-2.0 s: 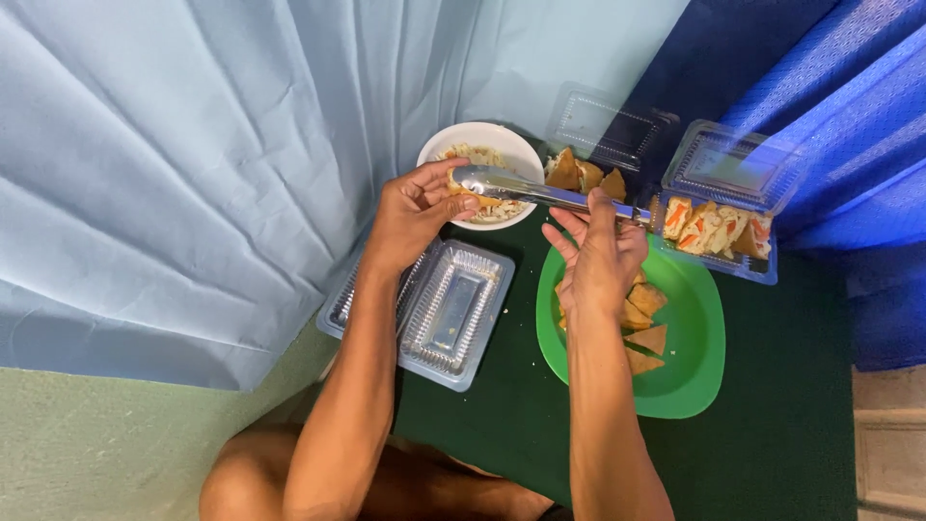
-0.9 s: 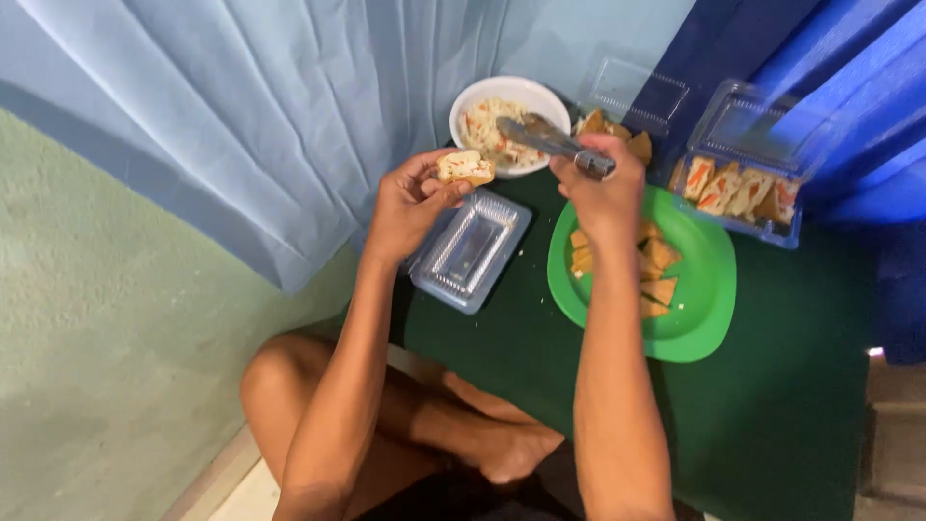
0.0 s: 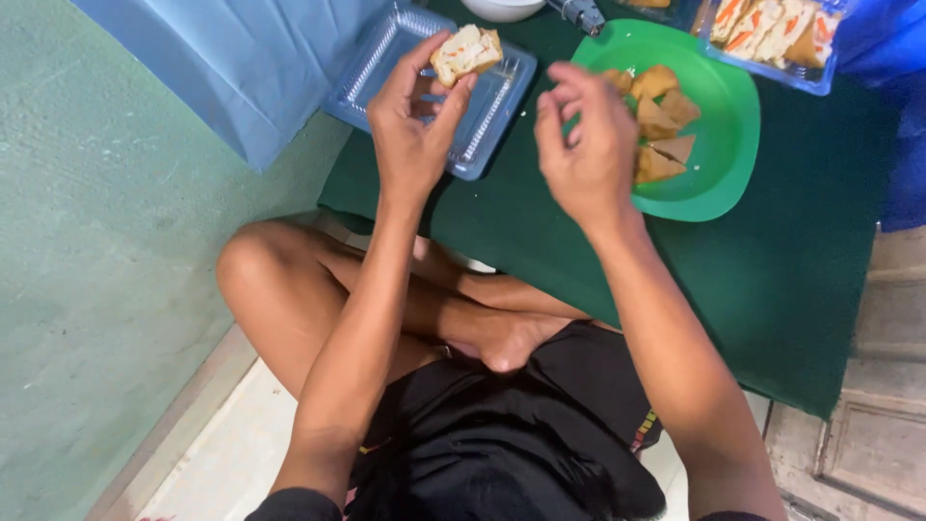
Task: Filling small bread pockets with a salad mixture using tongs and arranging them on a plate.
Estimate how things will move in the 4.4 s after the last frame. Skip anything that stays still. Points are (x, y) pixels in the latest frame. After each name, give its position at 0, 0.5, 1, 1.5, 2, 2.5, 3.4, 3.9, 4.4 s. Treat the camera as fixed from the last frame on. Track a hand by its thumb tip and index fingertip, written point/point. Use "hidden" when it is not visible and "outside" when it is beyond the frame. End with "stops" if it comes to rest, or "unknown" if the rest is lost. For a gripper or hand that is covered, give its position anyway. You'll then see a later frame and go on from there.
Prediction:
stuffed fried bread pocket: (466, 54) (467, 40) (476, 41) (499, 33) (483, 23) (494, 17) stops
left hand: (473, 84)/(446, 33) (475, 72)/(449, 27) (482, 69)/(445, 14) (490, 78)/outside (489, 68)/outside (484, 44)/outside (483, 37)/outside (484, 44)/outside (588, 47)/(599, 46)
right hand: (546, 100)/(557, 70) (530, 112)/(530, 91) (557, 87)/(539, 72) (521, 34)/outside (508, 26)/outside (513, 35)/outside (525, 52)/outside (542, 50)/outside (711, 62)/(716, 37)

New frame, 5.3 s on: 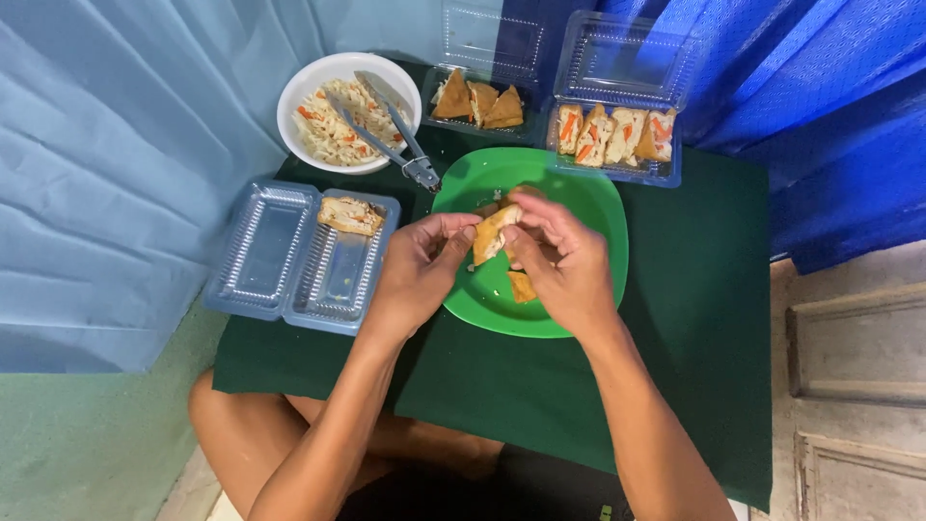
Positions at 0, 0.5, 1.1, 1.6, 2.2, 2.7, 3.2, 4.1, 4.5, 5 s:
fried bread wedge: (495, 233) (494, 236) (461, 228) (465, 227) (465, 234) (464, 241) (465, 240) (479, 251) (477, 238) (475, 222)
small slit fried bread wedge: hidden hidden (524, 228) (502, 238) stops
triangular fried bread piece: (522, 287) (522, 287) (522, 287) (522, 287) (531, 270) (519, 284) (501, 277) hidden hidden hidden
fried bread pocket with white center: (543, 221) (543, 221) (543, 221) (543, 221) (543, 221) (543, 221) (543, 221) (526, 230) (493, 229) (432, 215)
left hand: (472, 233)/(484, 226) (479, 246)/(483, 222) (455, 246)/(449, 224) (462, 247)/(450, 218) (459, 253)/(449, 221) (463, 260)/(449, 227) (466, 259)/(454, 224) (489, 279)/(463, 234) (494, 249)/(492, 219) (430, 220)/(422, 197)
right hand: (508, 235)/(511, 195) (510, 233)/(512, 207) (527, 244)/(514, 214) (539, 236)/(527, 211) (537, 295)/(537, 282) (540, 281)/(511, 288) (518, 283)/(505, 281) (532, 236)/(546, 198) (505, 240)/(505, 208) (473, 269)/(464, 255)

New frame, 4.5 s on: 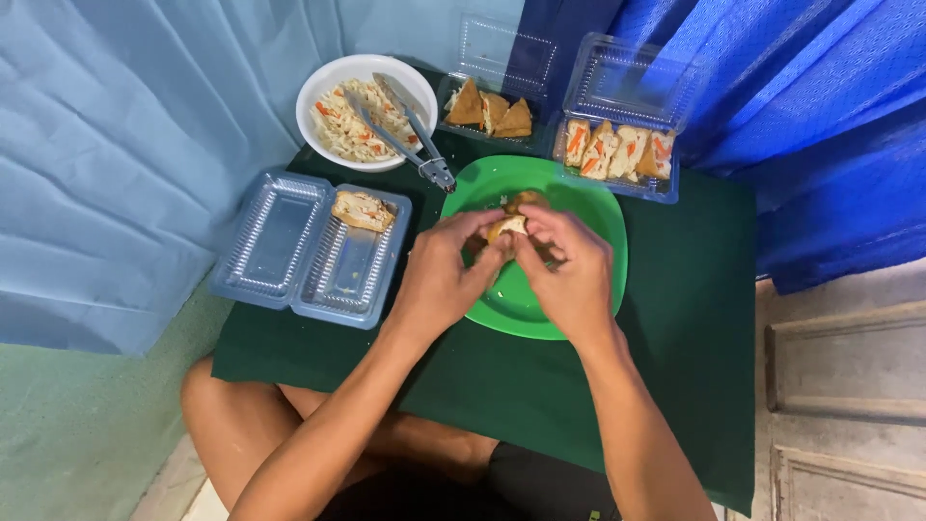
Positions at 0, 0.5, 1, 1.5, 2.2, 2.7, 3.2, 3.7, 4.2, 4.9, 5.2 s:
metal tongs: (402, 132) (402, 132) (402, 132) (402, 132) (402, 132) (402, 132) (402, 132) (402, 132) (409, 94) (427, 45) (427, 63)
fried bread pocket with white center: (506, 229) (447, 212) (433, 214) (424, 199) (368, 128) (354, 84) (351, 83) (345, 81) (323, 86) (315, 75) (311, 70)
left hand: (509, 247)/(507, 218) (448, 216)/(440, 193) (421, 214)/(424, 194) (416, 204)/(415, 180) (354, 119)/(364, 100) (337, 89)/(345, 65) (337, 89)/(344, 61) (355, 102)/(337, 58) (340, 95)/(322, 66) (319, 100)/(301, 59) (315, 92)/(297, 55)
right hand: (516, 240)/(519, 209) (485, 266)/(477, 252) (486, 276)/(482, 256) (469, 223)/(470, 200) (380, 124)/(383, 105) (371, 73)/(368, 67) (366, 74)/(365, 69) (364, 69)/(358, 57) (411, 121)/(432, 97) (405, 42)/(430, 28) (420, 51)/(435, 56)

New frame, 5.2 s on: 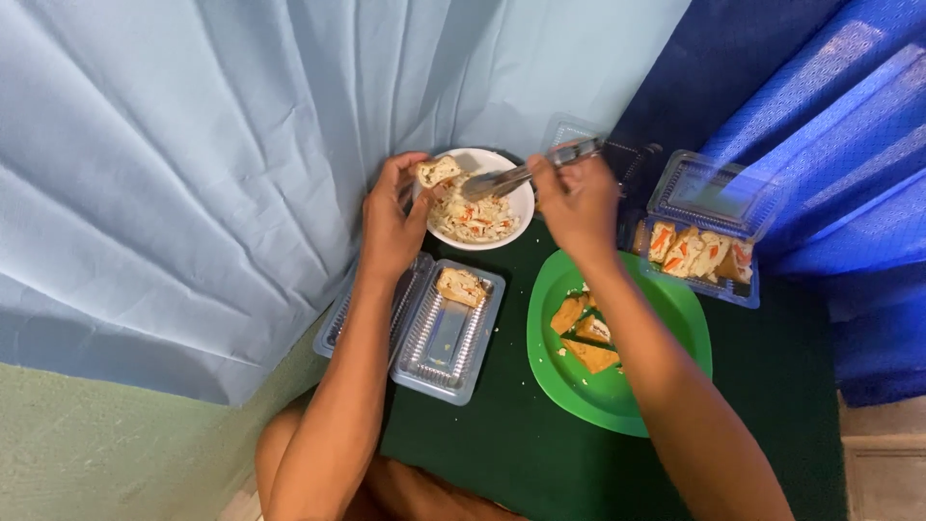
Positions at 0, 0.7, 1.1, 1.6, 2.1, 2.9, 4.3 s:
metal tongs: (532, 168) (521, 184) (548, 156) (533, 202) (522, 175) (538, 163) (521, 208)
left hand: (437, 189)/(426, 158) (439, 191)/(427, 164) (438, 190)/(427, 161) (440, 190)/(430, 163) (440, 189)/(427, 161) (430, 194)/(426, 161) (423, 198)/(408, 173)
right hand: (534, 162)/(545, 166) (528, 173)/(533, 178) (535, 152)/(553, 140) (519, 216)/(529, 194) (507, 178)/(520, 166) (514, 173)/(532, 158) (538, 234)/(556, 223)

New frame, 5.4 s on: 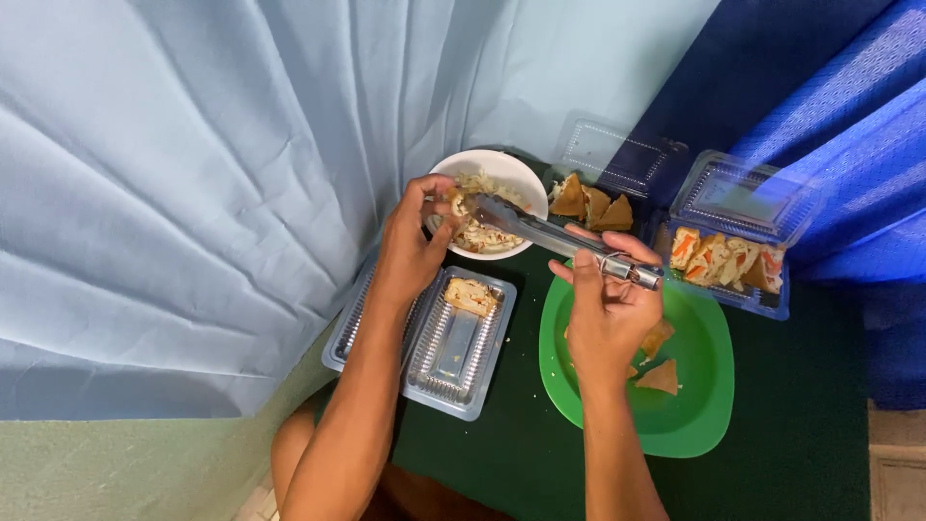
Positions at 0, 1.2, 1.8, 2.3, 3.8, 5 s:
left hand: (456, 219)/(450, 185) (445, 197)/(451, 169) (442, 198)/(446, 167) (450, 197)/(454, 166) (446, 194)/(458, 168) (450, 198)/(462, 173)
right hand: (583, 248)/(609, 237) (583, 248)/(612, 235) (602, 242)/(624, 233) (570, 247)/(601, 235) (584, 243)/(613, 231) (577, 243)/(606, 231)

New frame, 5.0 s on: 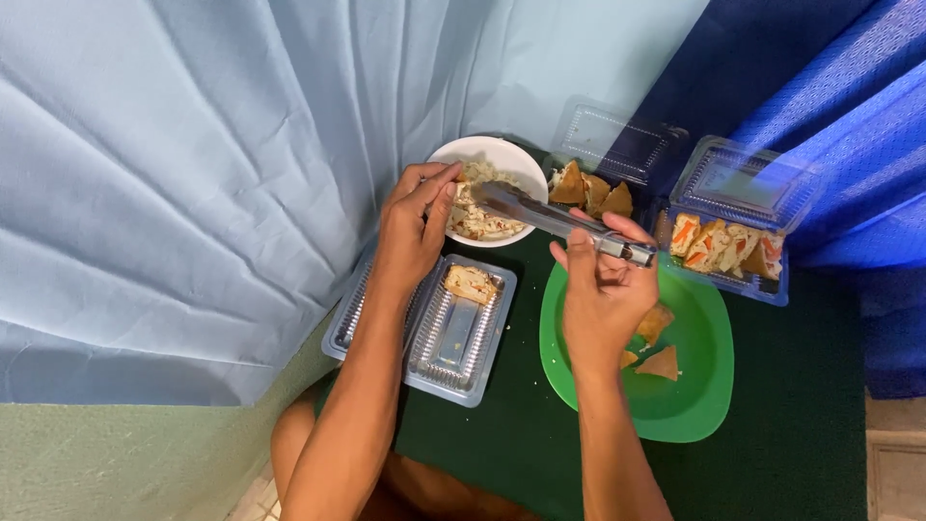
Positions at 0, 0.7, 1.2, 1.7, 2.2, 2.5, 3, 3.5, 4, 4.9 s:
metal tongs: (561, 223) (557, 230) (544, 232) (552, 195) (522, 179) (534, 166) (511, 166) (537, 162) (552, 156) (568, 165)
fried bread pocket with white center: (460, 190) (455, 189) (451, 186) (444, 180) (440, 174) (439, 175) (442, 175) (446, 178) stops
left hand: (450, 186)/(462, 161) (440, 185)/(450, 162) (447, 194)/(455, 167) (439, 179)/(441, 150) (449, 177)/(443, 152) (442, 176)/(437, 147) (436, 177)/(437, 145) (445, 181)/(445, 149) (451, 200)/(450, 148) (451, 196)/(438, 162)
right hand: (579, 231)/(608, 219) (575, 237)/(603, 221) (559, 248)/(587, 232) (556, 196)/(586, 179) (515, 184)/(536, 166) (544, 159)/(551, 147) (509, 172)/(521, 156) (549, 158)/(553, 150) (563, 158)/(569, 169) (576, 165)/(585, 148)

